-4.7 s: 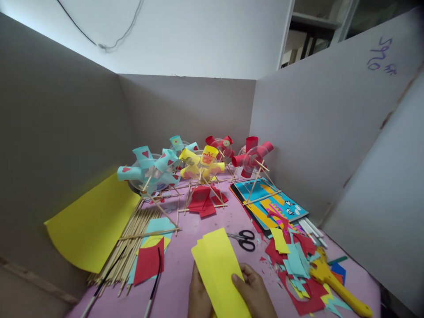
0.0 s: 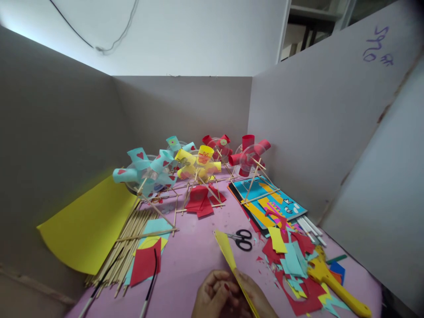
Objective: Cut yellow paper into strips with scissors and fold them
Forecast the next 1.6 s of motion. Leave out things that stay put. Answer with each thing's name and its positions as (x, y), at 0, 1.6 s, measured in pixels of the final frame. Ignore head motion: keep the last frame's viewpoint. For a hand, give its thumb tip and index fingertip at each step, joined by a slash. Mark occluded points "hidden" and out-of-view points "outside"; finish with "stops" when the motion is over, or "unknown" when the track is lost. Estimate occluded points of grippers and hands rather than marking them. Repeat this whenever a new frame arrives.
stack of yellow paper strips: (237, 274) (224, 273)
right hand: (234, 268)/(226, 285) (236, 271)/(224, 271)

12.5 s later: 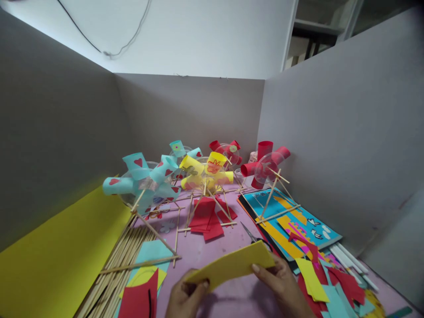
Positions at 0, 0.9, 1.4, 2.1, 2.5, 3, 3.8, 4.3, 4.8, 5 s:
stack of yellow paper strips: (229, 267) (219, 273) (227, 283) (219, 278) (225, 281) (226, 286) (223, 284) (221, 281) stops
left hand: (210, 280)/(209, 280) (193, 273)/(188, 262) (202, 299)/(203, 279) (192, 285)/(184, 264) (194, 290)/(192, 266) (189, 300)/(192, 268) (190, 294)/(190, 267) (215, 299)/(209, 265) stops
right hand: (252, 265)/(246, 263) (243, 271)/(239, 262) (250, 266)/(250, 260) (250, 270)/(251, 261) (251, 277)/(248, 267) (251, 282)/(250, 274) (254, 277)/(251, 269) (228, 304)/(229, 261) (228, 302)/(231, 261) (230, 300)/(232, 259)

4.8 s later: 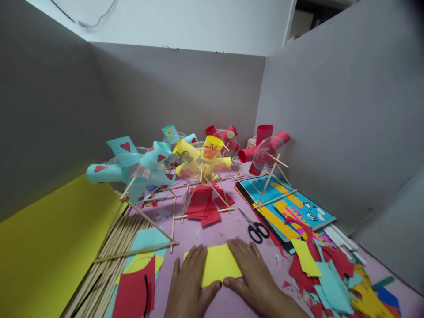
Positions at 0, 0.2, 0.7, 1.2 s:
right hand: (225, 283)/(228, 245) (227, 282)/(228, 243) (236, 280)/(234, 248) (237, 280)/(233, 250)

